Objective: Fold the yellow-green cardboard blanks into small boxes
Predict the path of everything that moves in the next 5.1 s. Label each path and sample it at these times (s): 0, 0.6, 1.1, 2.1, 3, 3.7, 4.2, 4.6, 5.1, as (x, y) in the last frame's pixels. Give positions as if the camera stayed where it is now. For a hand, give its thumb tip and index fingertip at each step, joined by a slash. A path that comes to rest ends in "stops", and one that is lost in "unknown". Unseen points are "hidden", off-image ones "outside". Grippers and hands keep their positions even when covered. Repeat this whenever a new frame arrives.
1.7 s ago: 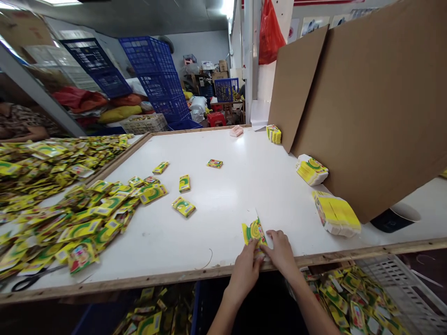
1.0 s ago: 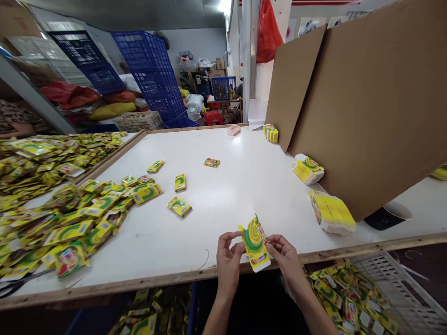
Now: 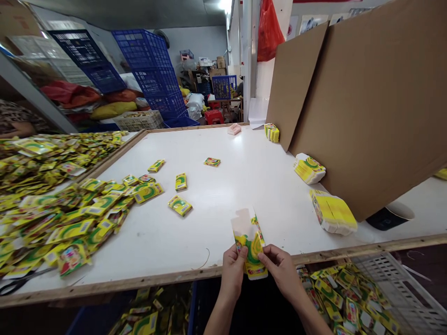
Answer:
yellow-green cardboard box blank: (250, 248) (258, 248) (268, 278) (261, 262) (259, 261) (260, 262) (282, 279) hidden hidden
yellow-green cardboard box blank: hidden hidden (250, 230) (250, 230) (250, 230) (250, 230) (250, 230) (254, 235) (256, 243)
left hand: (249, 246)/(252, 243) (257, 256)/(245, 229) (266, 272)/(261, 256) (258, 262)/(257, 243) (255, 264)/(258, 242) (258, 264)/(260, 242) (269, 262)/(269, 246) (257, 254)/(257, 237) (243, 240)/(241, 234)
right hand: (259, 254)/(260, 260) (264, 252)/(266, 228) (267, 251)/(268, 258) (273, 250)/(263, 243) (266, 259)/(263, 239) (263, 258)/(262, 243) (282, 256)/(277, 254) (272, 243)/(272, 236) (264, 238)/(266, 237)

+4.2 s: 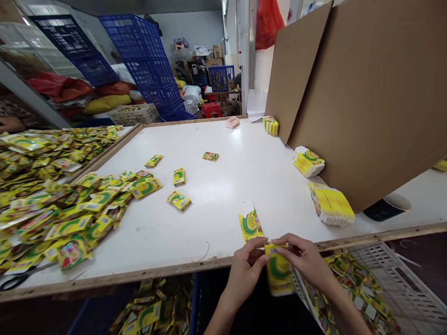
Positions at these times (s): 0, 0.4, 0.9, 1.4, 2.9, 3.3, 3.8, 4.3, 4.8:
yellow-green cardboard box blank: (250, 225) (252, 228) (253, 235) (249, 247) (259, 264) (259, 263) (260, 265) (264, 267) (312, 269)
left hand: (266, 254)/(267, 239) (255, 246)/(254, 230) (241, 234)/(239, 228) (246, 241)/(251, 230) (258, 259)/(256, 239) (258, 260)/(259, 236) (261, 261)/(260, 235) (265, 260)/(261, 239) (264, 244)/(265, 230)
right hand: (280, 248)/(274, 246) (269, 235)/(270, 229) (261, 231)/(263, 229) (257, 248)/(257, 245) (270, 243)/(259, 240) (262, 257)/(256, 238) (263, 254)/(258, 238) (268, 242)/(260, 236) (303, 250)/(300, 250)

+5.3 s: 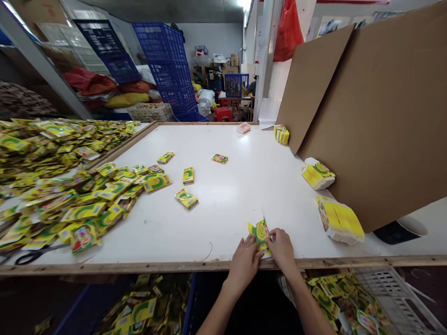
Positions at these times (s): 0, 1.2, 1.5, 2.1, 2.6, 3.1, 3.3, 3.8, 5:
yellow-green cardboard box blank: (261, 236) (244, 252) (246, 253) (263, 274) (267, 263) (261, 258) (261, 261) hidden hidden
yellow-green cardboard box blank: hidden hidden hidden (260, 225) (260, 225) (260, 225) (260, 225) (260, 225) (263, 246)
left hand: (262, 253)/(264, 244) (251, 250)/(257, 243) (251, 253)/(240, 236) (262, 272)/(261, 244) (262, 265)/(260, 240) (260, 259)/(259, 236) (258, 260)/(256, 238) (263, 253)/(263, 236) (258, 256)/(261, 234)
right hand: (267, 240)/(267, 236) (260, 256)/(259, 252) (261, 256)/(263, 247) (273, 256)/(266, 238) (273, 244)/(265, 239) (262, 252)/(260, 240) (262, 253)/(259, 240) (298, 244)/(298, 238) (267, 250)/(265, 248)

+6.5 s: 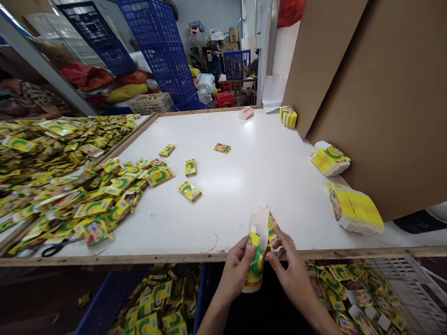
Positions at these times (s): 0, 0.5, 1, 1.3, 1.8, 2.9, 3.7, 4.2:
yellow-green cardboard box blank: (256, 253) (266, 248) (274, 275) (272, 266) (278, 272) hidden hidden hidden
yellow-green cardboard box blank: (272, 229) (272, 229) (272, 229) (272, 229) (272, 229) (267, 232) (268, 253) (280, 260)
left hand: (256, 248)/(262, 234) (261, 254)/(251, 227) (272, 272)/(264, 235) (269, 263)/(270, 244) (275, 264)/(273, 243) (265, 242)/(262, 228) (268, 243)/(271, 236) (271, 253)/(264, 228)
right hand: (268, 254)/(271, 230) (274, 249)/(274, 232) (280, 248)/(274, 233) (276, 257)/(270, 240) (280, 248)/(270, 238) (276, 226)/(278, 228) (277, 250)/(273, 247) (282, 249)/(278, 228)

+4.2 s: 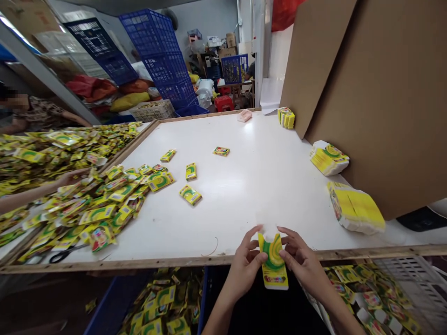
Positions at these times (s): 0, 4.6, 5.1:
yellow-green cardboard box: hidden (201, 148) (223, 149)
yellow-green cardboard box: hidden (219, 146) (234, 149)
left hand: (269, 254)/(262, 229) (224, 158)/(221, 155) (228, 154)/(228, 150)
right hand: (281, 251)/(277, 230) (285, 181)/(285, 184) (283, 178)/(282, 182)

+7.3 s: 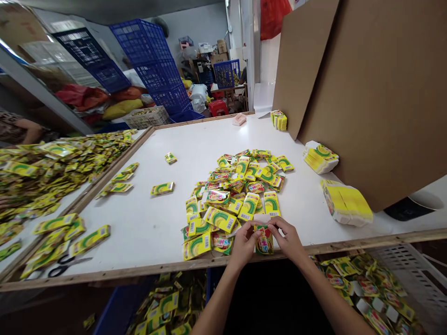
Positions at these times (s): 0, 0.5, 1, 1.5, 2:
yellow-green cardboard box: (263, 237) (262, 237) (262, 235) (199, 269) hidden
yellow-green cardboard box: (249, 207) (249, 207) (249, 207) (249, 207) (250, 232)
left hand: (262, 232)/(262, 227) (260, 229)/(260, 225) (261, 226)/(263, 223) (197, 258)/(200, 250) (247, 235)/(238, 222)
right hand: (269, 226)/(267, 230) (266, 227)/(263, 226) (265, 224)/(263, 227) (239, 224)/(239, 215) (256, 238)/(251, 230)

